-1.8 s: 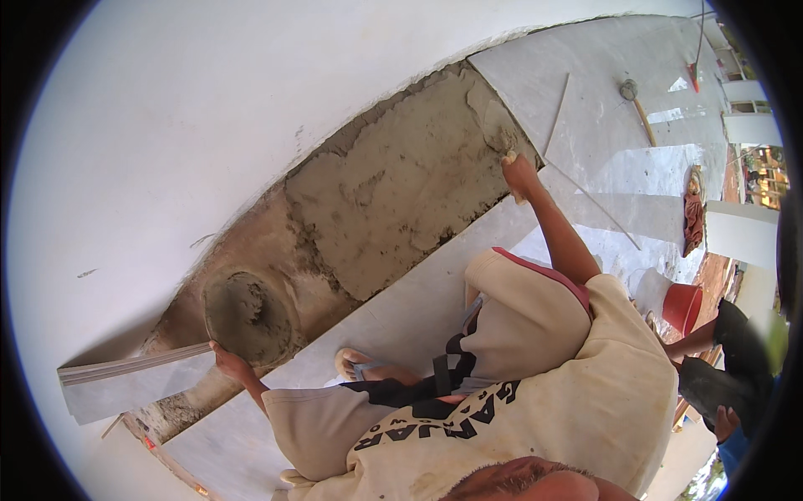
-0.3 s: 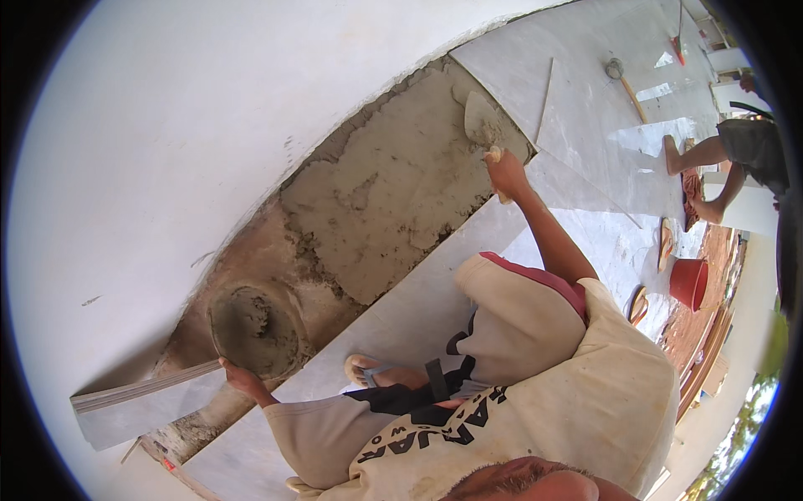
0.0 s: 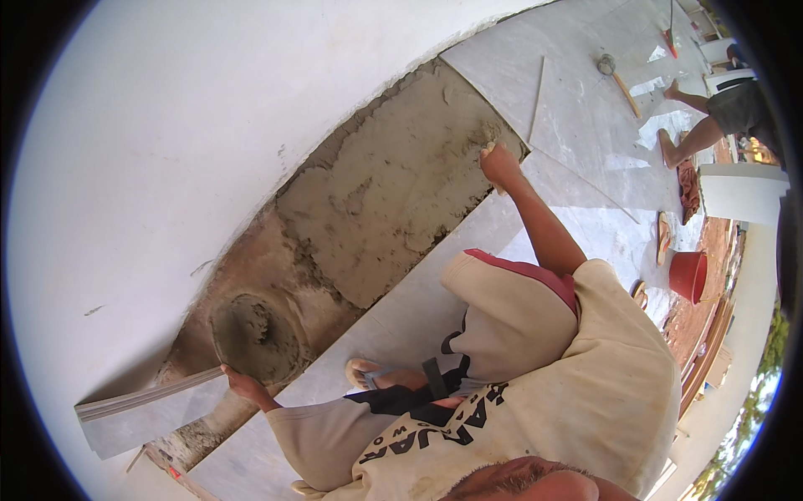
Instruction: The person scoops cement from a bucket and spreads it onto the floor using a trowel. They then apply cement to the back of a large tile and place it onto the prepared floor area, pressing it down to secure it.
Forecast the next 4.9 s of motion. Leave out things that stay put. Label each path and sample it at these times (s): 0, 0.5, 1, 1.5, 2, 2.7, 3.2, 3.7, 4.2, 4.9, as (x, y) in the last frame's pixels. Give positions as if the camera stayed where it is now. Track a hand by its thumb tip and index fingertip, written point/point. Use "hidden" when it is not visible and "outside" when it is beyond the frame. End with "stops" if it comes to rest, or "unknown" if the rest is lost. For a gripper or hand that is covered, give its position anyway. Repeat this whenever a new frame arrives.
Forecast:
pointed trowel with wooden handle: (484, 135) (512, 164) (428, 172) (300, 250) (303, 300) (407, 139) (430, 121) (451, 91) (464, 88) (462, 89)
bucket of wet cement: (255, 337) (256, 336) (261, 332) (270, 318) (274, 313) (265, 325) (262, 332) (260, 335) stops
left hand: (223, 366)/(235, 363) (223, 363)/(235, 362) (222, 363)/(232, 358) (222, 343)/(240, 353) (224, 337)/(237, 342) (217, 355)/(227, 353) (224, 366)/(232, 364) stops
right hand: (482, 152)/(497, 152) (509, 173)/(520, 180) (444, 199)/(449, 200) (343, 240)/(325, 230) (333, 287)/(335, 278) (444, 153)/(433, 130) (459, 138)/(459, 122) (473, 101)/(477, 93) (480, 95)/(485, 90) (476, 97)/(484, 93)

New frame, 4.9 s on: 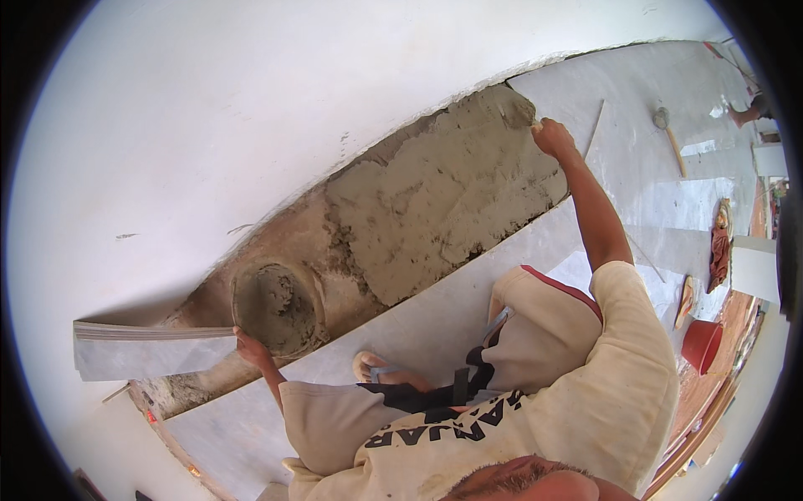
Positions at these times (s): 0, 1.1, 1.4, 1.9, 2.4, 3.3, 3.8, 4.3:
pointed trowel with wooden handle: (524, 115) (517, 118) (515, 116) (426, 165) (407, 178) (430, 165) (444, 178) (330, 241)
bucket of wet cement: (277, 308) (279, 304) (279, 301) (281, 303) (280, 305) (281, 301) (284, 301) (298, 289)
left hand: (235, 326)/(242, 325) (236, 324)/(244, 321) (237, 322)/(246, 319) (237, 322)/(247, 321) (237, 323)/(247, 321) (238, 320)/(248, 320) (237, 321)/(249, 323) (242, 302)/(256, 312)
right hand: (536, 125)/(544, 123) (518, 126)/(524, 146) (514, 123)/(517, 140) (431, 175)/(436, 188) (427, 188)/(437, 177) (441, 178)/(454, 175) (461, 190)/(471, 189) (370, 233)/(354, 215)

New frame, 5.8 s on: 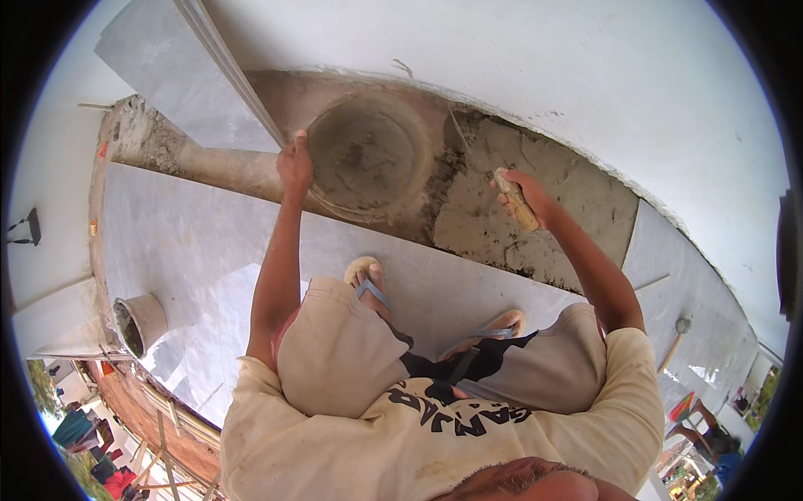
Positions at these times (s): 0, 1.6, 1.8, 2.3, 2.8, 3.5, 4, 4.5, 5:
pointed trowel with wooden handle: (487, 169) (435, 161) (482, 174) (495, 161) (474, 221) (484, 226) (487, 231) (487, 238) (492, 230)
right hand: (505, 172)/(494, 185) (479, 193)/(476, 184) (513, 189)/(498, 197) (517, 187)/(523, 177) (502, 248)/(507, 233) (516, 249)/(521, 231) (516, 251)/(518, 234) (514, 258)/(515, 241) (524, 249)/(524, 229)

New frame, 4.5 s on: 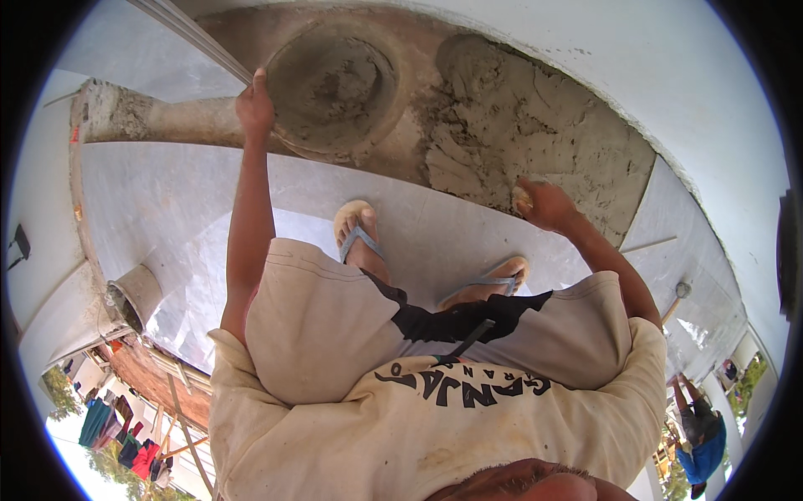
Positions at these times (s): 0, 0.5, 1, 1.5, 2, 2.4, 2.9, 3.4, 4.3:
pointed trowel with wooden handle: (492, 179) (498, 172) (486, 189) (499, 173) (502, 165) (532, 126) (517, 115) (488, 181) (480, 181)
left hand: (261, 69)/(268, 89) (261, 68)/(266, 90) (260, 70)/(267, 94) (311, 53)/(302, 53) (384, 69)/(375, 69) (441, 114)/(435, 110) (427, 108)/(419, 106) (433, 107)/(425, 103) (453, 135)/(447, 129)
right hand: (522, 204)/(523, 184) (533, 195)/(534, 172) (508, 207)/(518, 198) (526, 203)/(535, 185) (530, 197)/(532, 177) (539, 173)/(550, 155) (533, 127)/(537, 139) (518, 197)/(524, 186) (504, 203)/(513, 189)

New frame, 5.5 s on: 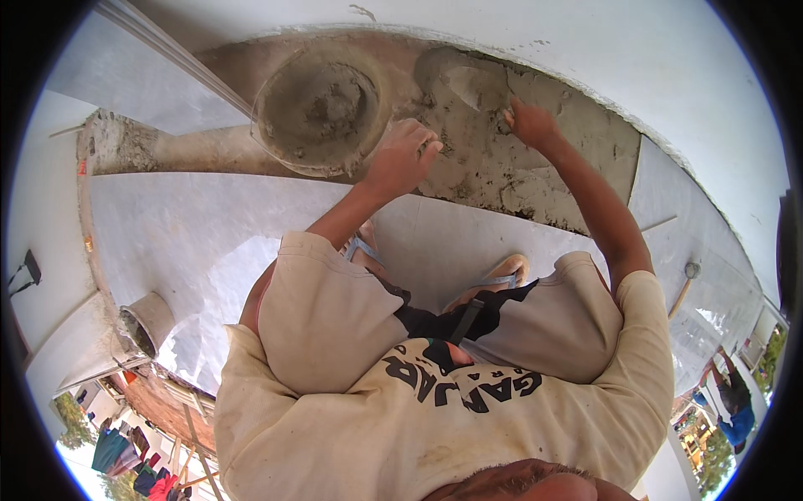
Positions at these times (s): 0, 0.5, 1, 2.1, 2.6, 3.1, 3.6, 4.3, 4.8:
pointed trowel with wooden handle: (488, 98) (492, 89) (491, 85) (534, 109) (525, 156) (653, 251) (636, 354) (625, 354) (620, 358)
large grey tile with ridged back: (662, 258) (662, 258) (662, 258) (662, 258) (662, 258) (662, 258) (662, 258) (659, 310) (666, 308)
left hand: (437, 145)/(432, 138) (423, 146)/(418, 140) (432, 148)/(427, 142) (427, 137)/(424, 129) (475, 116)/(473, 108) (618, 135)/(614, 122) (635, 230)/(635, 204) (632, 228)/(626, 202) (640, 222)/(626, 208)
right hand: (506, 114)/(517, 108) (507, 101)/(518, 100) (506, 101)/(517, 98) (542, 123)/(549, 129) (529, 176)/(530, 191) (631, 263)/(627, 267) (627, 345)/(624, 350) (620, 348)/(614, 352) (618, 357)/(614, 355)

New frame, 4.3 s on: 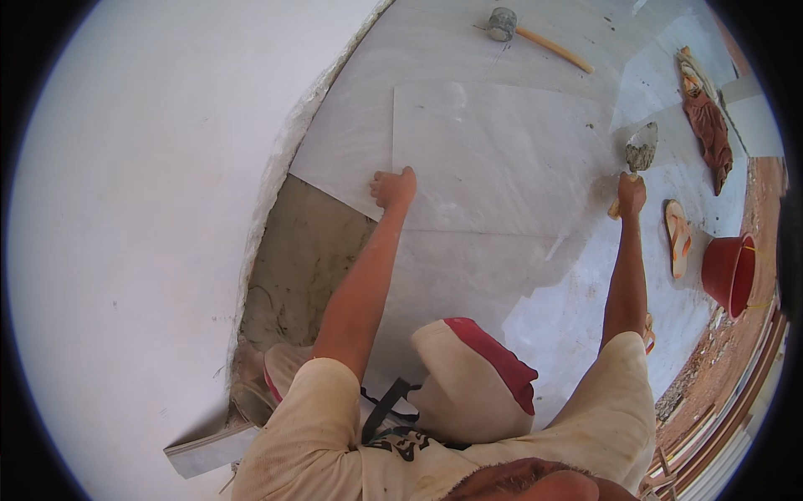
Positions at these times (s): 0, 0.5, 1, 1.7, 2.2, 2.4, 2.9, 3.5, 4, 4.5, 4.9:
pointed trowel with wooden handle: (636, 163) (639, 173) (622, 175) (195, 284) (185, 407) (199, 459) (230, 482) (247, 438) (267, 440) (286, 454) (301, 442)
large grey tile with ridged back: (508, 160) (502, 168) (383, 204) (199, 457) (247, 471) (276, 473) (305, 489) (325, 481) (339, 487) (337, 489) (334, 481)
left hand: (407, 172)/(377, 179) (387, 173)/(380, 183) (257, 277)/(261, 289) outside outside (311, 497)/(304, 492) (337, 500)/(334, 499) outside outside outside outside/(371, 492)
right hand: (622, 171)/(629, 178) (635, 178)/(632, 181) (614, 162)/(602, 153) (170, 308)/(174, 259) (207, 420)/(190, 394) (234, 462)/(216, 449) (258, 485)/(252, 474) (274, 439)/(257, 438) (283, 442)/(275, 441) (298, 455)/(293, 455) (303, 440)/(297, 443)

